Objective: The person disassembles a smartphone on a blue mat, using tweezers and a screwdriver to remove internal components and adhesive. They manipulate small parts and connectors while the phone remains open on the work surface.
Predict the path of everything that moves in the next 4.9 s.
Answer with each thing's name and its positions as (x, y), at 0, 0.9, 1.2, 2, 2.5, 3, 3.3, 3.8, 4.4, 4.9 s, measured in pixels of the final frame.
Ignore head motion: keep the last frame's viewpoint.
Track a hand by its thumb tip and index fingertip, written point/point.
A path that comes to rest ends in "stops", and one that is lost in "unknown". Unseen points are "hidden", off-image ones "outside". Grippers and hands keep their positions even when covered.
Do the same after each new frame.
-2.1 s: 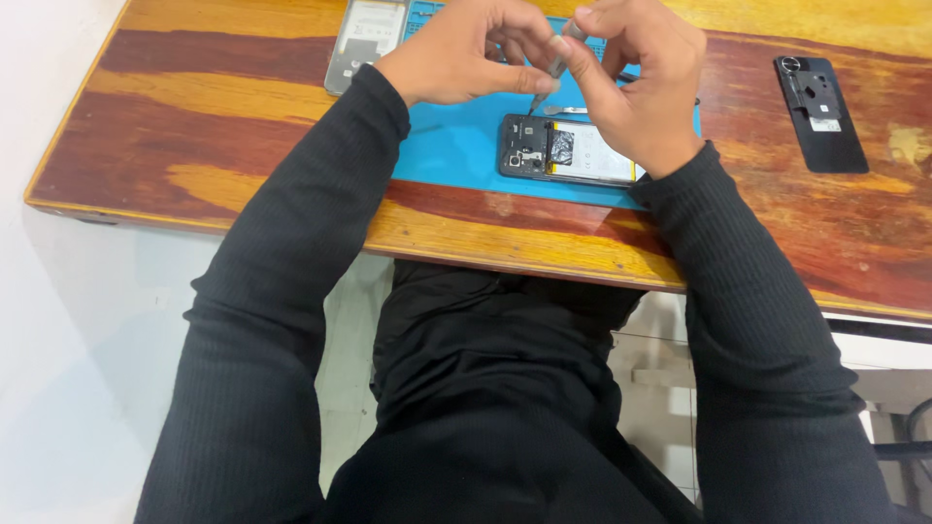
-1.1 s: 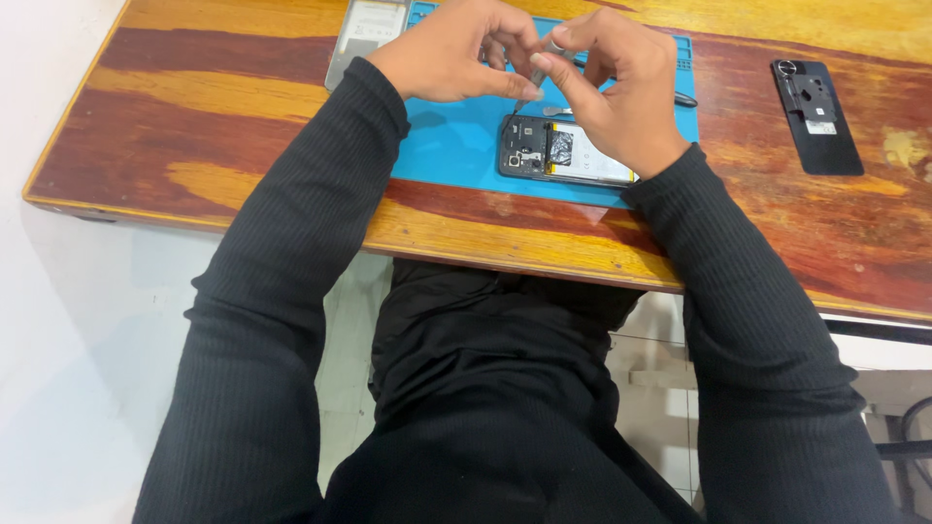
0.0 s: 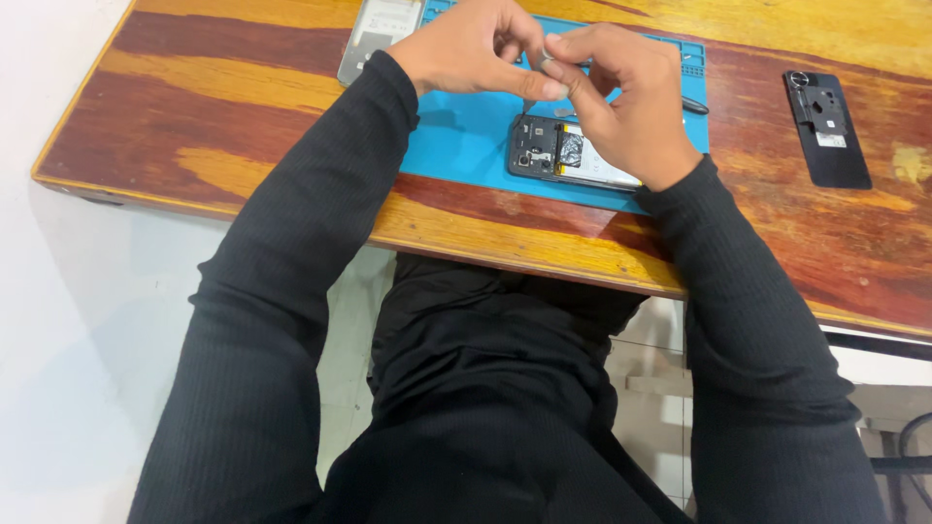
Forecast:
silver precision screwdriver: (536, 82) (535, 83) (540, 85) (650, 31) (646, 35) (612, 52) (588, 64) (583, 69) stops
left hand: (546, 100)/(539, 77) (550, 88)/(551, 41) (559, 83)/(498, 61) (559, 116)/(563, 30) (531, 184)/(546, 109) (531, 183)/(549, 105) (534, 186)/(548, 115) (534, 185)/(548, 116) (568, 111)/(557, 101) (566, 108)/(559, 95)
right hand: (557, 64)/(556, 54) (555, 73)/(557, 57) (565, 67)/(564, 55) outside/(688, 3) outside (646, 7)/outside (619, 30)/(627, 31) (611, 34)/(623, 35) stops

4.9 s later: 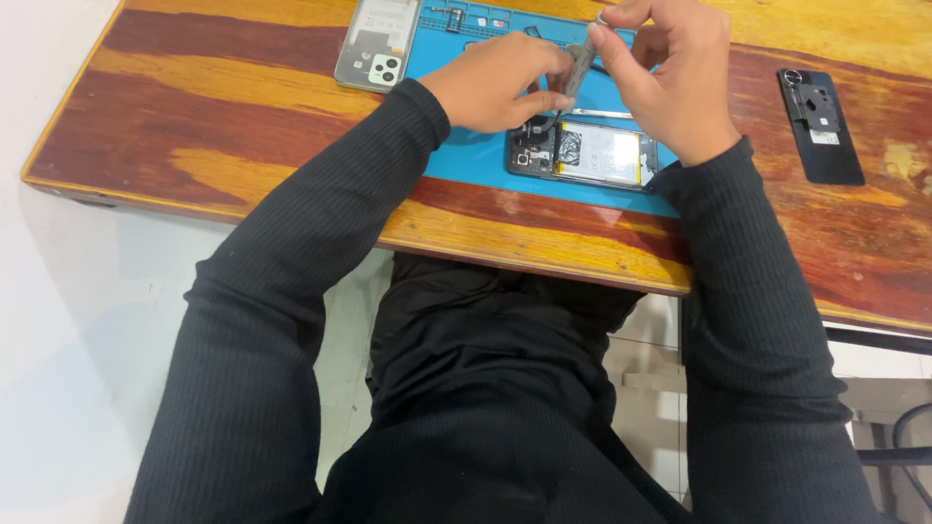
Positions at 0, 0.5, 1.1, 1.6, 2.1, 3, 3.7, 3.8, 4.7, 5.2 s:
silver precision screwdriver: (578, 68) (577, 76) (570, 79) (570, 81) (568, 82) (568, 80) (637, 39) (636, 41) (664, 30) (650, 37)
left hand: (565, 106)/(558, 92) (577, 77)/(541, 81) (580, 82)/(569, 51) (581, 83)/(562, 56) (580, 83)/(579, 57) (588, 86)/(558, 70) (560, 111)/(557, 96) (553, 108)/(551, 98) (531, 89)/(511, 79) (585, 113)/(581, 72)
right hand: (607, 34)/(619, 32) (603, 38)/(618, 36) (593, 48)/(612, 50) (594, 47)/(612, 47) (596, 46)/(611, 50) (593, 44)/(607, 45) outside/(687, 11) outside/(686, 14) outside/(707, 6) outside

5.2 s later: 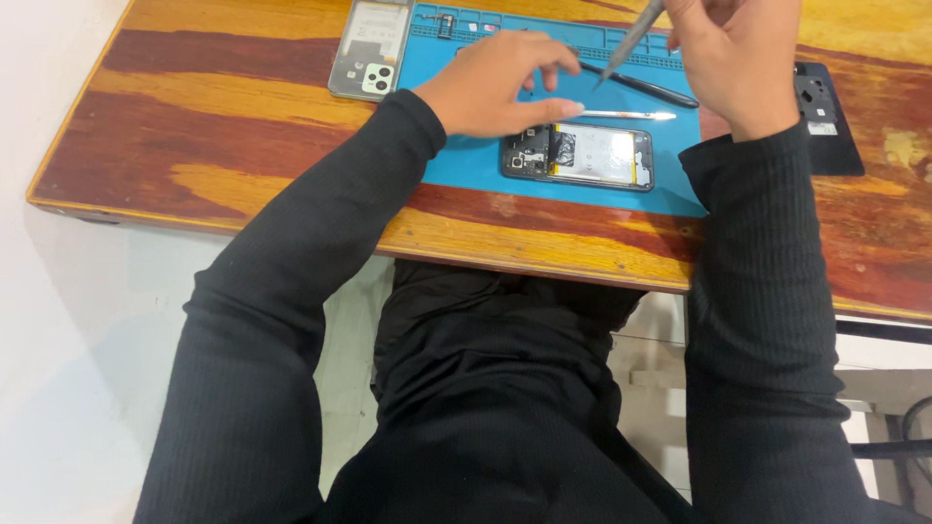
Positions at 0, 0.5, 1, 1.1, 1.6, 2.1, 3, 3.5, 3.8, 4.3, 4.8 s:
silver precision screwdriver: (633, 36) (573, 22) (599, 70) (598, 63) (596, 63) (575, 32) (571, 24) (556, 6) (556, 10) (543, 17) (469, 51)
left hand: (573, 114)/(568, 74) (546, 48)/(534, 51) (567, 82)/(547, 88) (566, 81)/(545, 89) (564, 79)/(543, 87) (547, 50)/(525, 61) (540, 43)/(517, 56) (528, 24)/(510, 39) (530, 27)/(508, 45) (521, 32)/(498, 46) (449, 60)/(432, 59)
right hand: outside (671, 87)/(666, 83) (651, 148)/(653, 136) (651, 150)/(653, 138) (643, 150)/(653, 138) (640, 164)/(654, 145) (621, 112)/(624, 98) (542, 101)/(545, 91) (541, 97)/(537, 90) (594, 64)/(587, 53) (548, 118)/(540, 101)

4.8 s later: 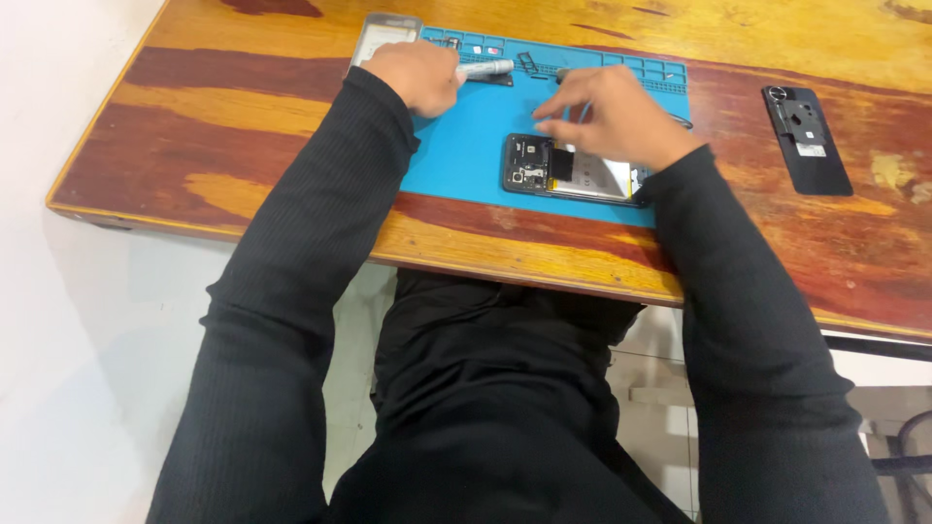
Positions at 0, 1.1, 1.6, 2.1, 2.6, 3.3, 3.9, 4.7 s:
left hand: (456, 77)/(440, 76) (458, 87)/(436, 91) (460, 84)/(438, 88) (461, 85)/(438, 88) (462, 84)/(440, 87) (464, 83)/(442, 86) (467, 99)/(447, 86) (469, 96)/(458, 64)
right hand: (547, 132)/(539, 116) (525, 131)/(538, 133) (525, 128)/(540, 127) (530, 136)/(529, 133) (526, 129)/(536, 137) (536, 135)/(539, 132) (605, 134)/(601, 117) (583, 210)/(586, 140)

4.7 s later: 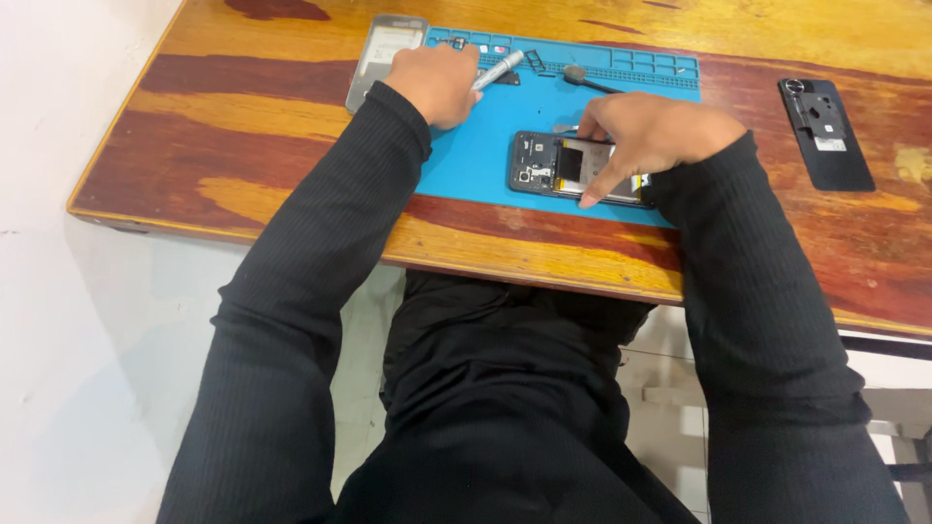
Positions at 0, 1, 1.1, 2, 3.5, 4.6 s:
opened smartphone with exposed battery: (581, 167) (588, 164) (589, 155) (592, 131) (583, 130) (576, 133)
silver precision screwdriver: (491, 74) (493, 76) (494, 76) hidden hidden (513, 74)
left hand: (474, 97)/(461, 66) (483, 105)/(459, 69) (486, 103)/(458, 73) (556, 139)/(548, 92) (558, 100)/(554, 96) (549, 108)/(540, 128)
right hand: (591, 207)/(592, 136) (589, 200)/(596, 144) (588, 184)/(599, 135) (599, 123)/(596, 94) (599, 146)/(595, 123) (603, 138)/(569, 124)

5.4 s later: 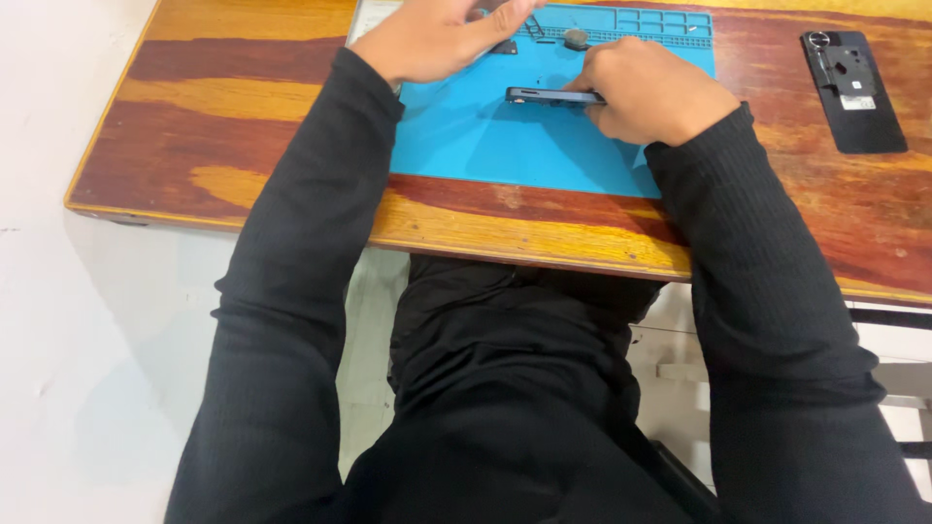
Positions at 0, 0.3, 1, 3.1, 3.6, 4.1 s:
opened smartphone with exposed battery: (577, 98) (581, 101) (582, 79) (602, 60) (601, 58) (616, 40)
left hand: (523, 19)/(528, 8) (510, 106)/(518, 94) (507, 77)/(521, 45) unknown
right hand: (603, 106)/(574, 89) (607, 107)/(566, 90) (610, 96)/(596, 75) (608, 82)/(595, 28) (604, 84)/(588, 24) (598, 30)/(606, 5)

